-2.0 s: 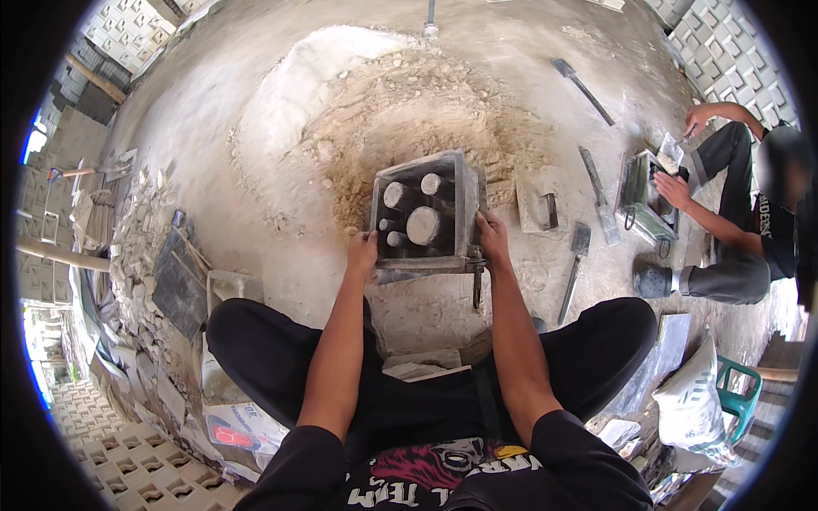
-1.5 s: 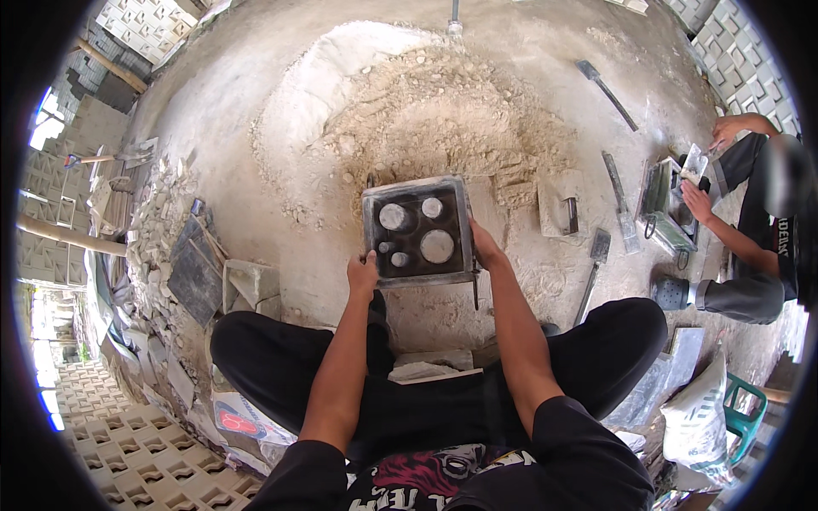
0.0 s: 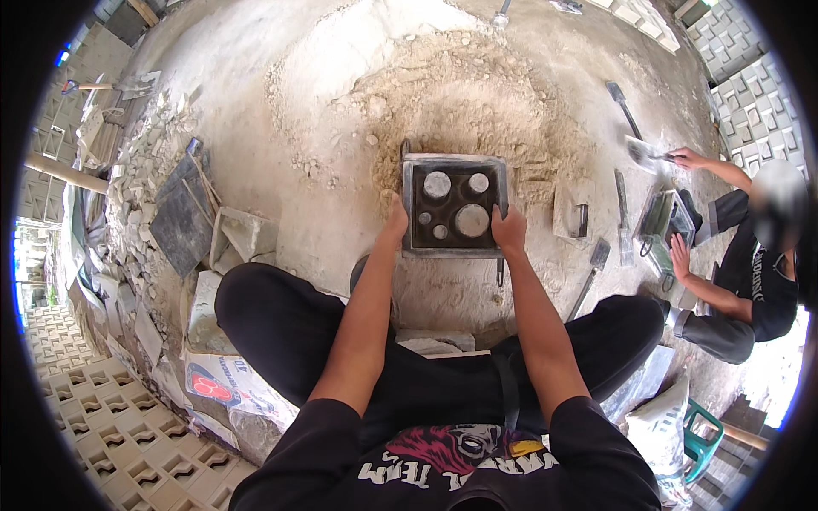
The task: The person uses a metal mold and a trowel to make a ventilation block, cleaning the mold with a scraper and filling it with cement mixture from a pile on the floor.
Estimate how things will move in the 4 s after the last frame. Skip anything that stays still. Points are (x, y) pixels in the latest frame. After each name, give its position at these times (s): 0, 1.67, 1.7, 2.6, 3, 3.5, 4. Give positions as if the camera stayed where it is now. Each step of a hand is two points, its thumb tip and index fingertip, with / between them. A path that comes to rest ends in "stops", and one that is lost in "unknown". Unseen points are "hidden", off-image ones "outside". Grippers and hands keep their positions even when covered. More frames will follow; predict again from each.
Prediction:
square metal block mold with round pegs: (454, 207) (454, 201) (450, 202) (477, 211) (473, 214) (483, 213) (483, 213)
flat rectangular trowel with dark handle: (573, 213) (573, 213) (573, 213) (573, 213) (573, 213) (590, 190) (451, 131)
left hand: (394, 194)/(406, 203) (396, 201)/(406, 209) (396, 202)/(408, 208) (445, 206)/(419, 224) (437, 195)/(425, 199) (475, 180)/(461, 158) (372, 105)/(356, 89)
right hand: (493, 205)/(503, 211) (489, 216)/(493, 217) (489, 220)/(492, 221) (507, 241)/(508, 239) (571, 208)/(589, 213) (590, 182)/(588, 200) (445, 110)/(433, 133)

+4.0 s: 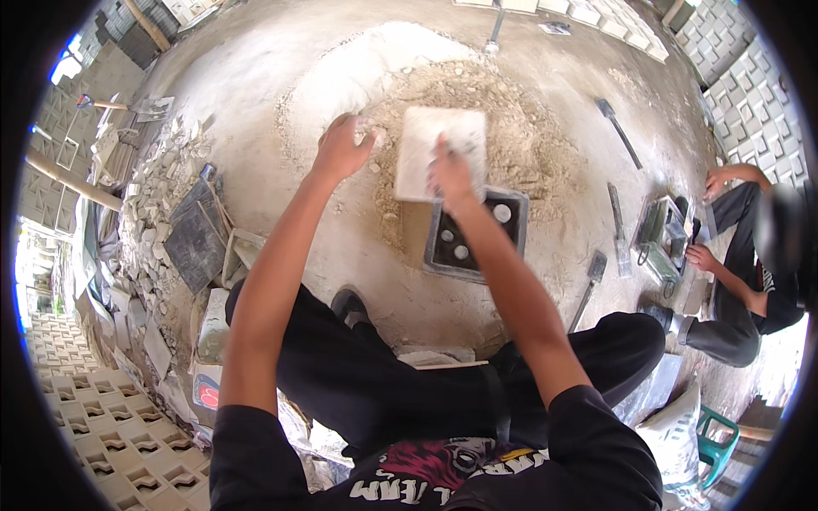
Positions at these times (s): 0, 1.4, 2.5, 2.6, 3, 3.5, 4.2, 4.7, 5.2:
flat rectangular trowel with dark handle: (442, 155) (434, 108) (424, 102) (407, 116) (394, 170) (435, 111) (568, 178) (534, 181) (535, 121)
left hand: (374, 134)/(360, 120) (343, 128)/(337, 116) (341, 135)/(333, 122) (346, 131)/(338, 120) (341, 133)/(336, 121) (336, 135)/(331, 123) (449, 183)/(428, 174) (442, 201)/(430, 193) (444, 201)/(428, 194)
right hand: (439, 136)/(430, 158) (463, 116)/(460, 119) (448, 111)/(450, 119) (427, 124)/(430, 136) (397, 162)/(394, 168) (458, 105)/(462, 110) (562, 183)/(575, 184) (530, 181)/(538, 191) (524, 128)/(529, 130)

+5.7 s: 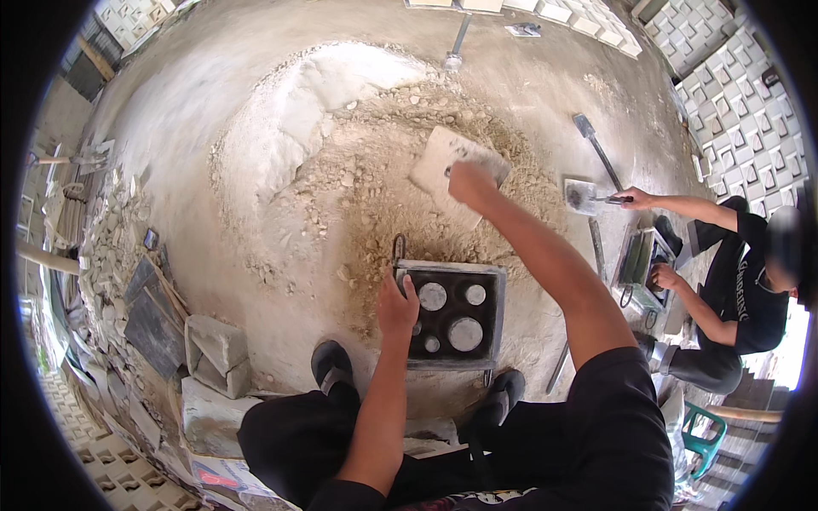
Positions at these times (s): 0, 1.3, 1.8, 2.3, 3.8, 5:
flat rectangular trowel with dark handle: (458, 171) (516, 184) (565, 261) (518, 222) (525, 195) (519, 151)
right hand: (459, 183)/(460, 184) (500, 185)/(504, 183) (567, 262)/(573, 259) (510, 212)/(517, 211) (518, 186)/(521, 186) (516, 173)/(516, 176)

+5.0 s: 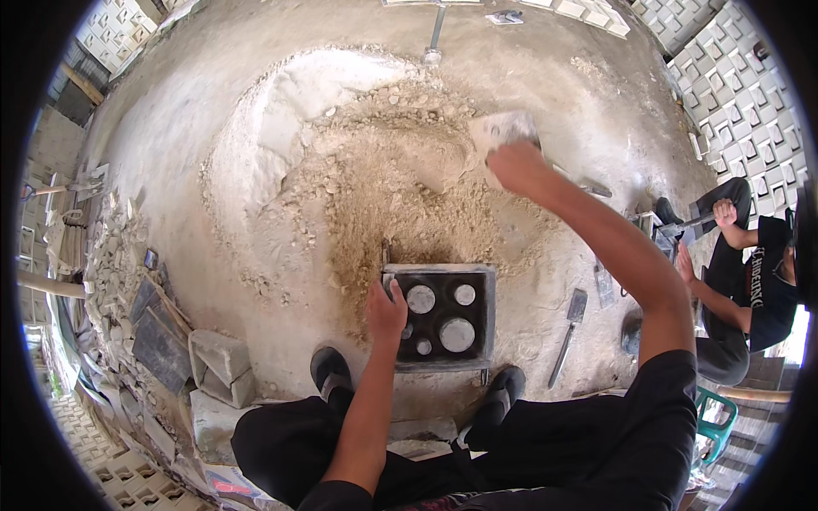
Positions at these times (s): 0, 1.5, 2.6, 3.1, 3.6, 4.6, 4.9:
flat rectangular trowel with dark handle: (505, 144) (541, 251) (523, 258) (528, 248) (532, 309) (526, 329) (508, 321)
right hand: (504, 168)/(504, 171) (535, 251)/(549, 258) (518, 252)/(532, 260) (526, 257)/(540, 262) (527, 318)/(544, 310) (522, 341)/(539, 329) (502, 333)/(520, 319)

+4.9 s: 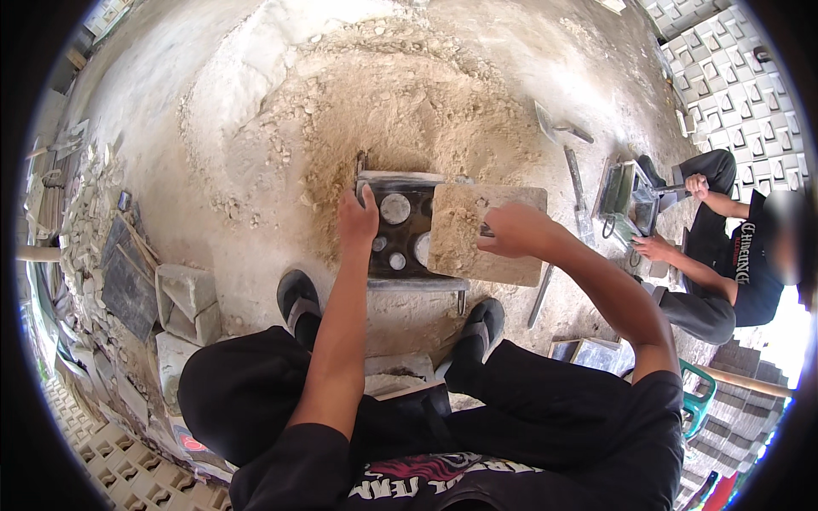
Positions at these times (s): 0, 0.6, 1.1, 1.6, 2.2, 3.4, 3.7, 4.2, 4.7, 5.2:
flat rectangular trowel with dark handle: (487, 234) (478, 237) (424, 232) (488, 209) (539, 205) (503, 211) (511, 180) (531, 163) (527, 160) (476, 145)
left hand: (367, 188)/(354, 190) (360, 188)/(360, 190) (341, 200)/(363, 188) (382, 251)/(377, 234) (372, 247)/(358, 220) (401, 221)/(378, 181) (399, 225)/(391, 191) (392, 214)/(382, 185) (383, 209)/(379, 181) (380, 207)/(377, 177)
right hand: (481, 245)/(499, 234) (472, 246)/(488, 234) (416, 236)/(443, 232) (475, 208)/(498, 203) (537, 197)/(553, 203) (498, 206)/(515, 214) (503, 187)/(518, 195) (526, 179)/(545, 192) (539, 171)/(553, 182) (482, 169)/(497, 159)

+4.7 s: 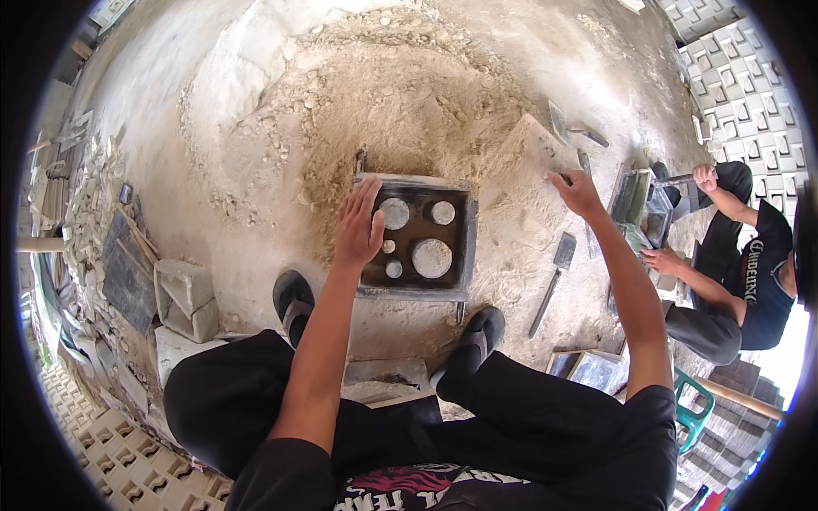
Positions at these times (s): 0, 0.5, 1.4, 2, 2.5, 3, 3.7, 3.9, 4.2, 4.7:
flat rectangular trowel with dark handle: (537, 164) (482, 148) (501, 160) (504, 167) (493, 161) (498, 148) (449, 215) (441, 215) stops
right hand: (549, 176)/(563, 188) (487, 174)/(504, 163) (489, 158)/(505, 164) (514, 161)/(524, 179) (503, 153)/(514, 172) (508, 147)/(521, 158) (481, 230)/(490, 215) (475, 242)/(482, 222) (468, 252)/(474, 231) (461, 251)/(467, 233)

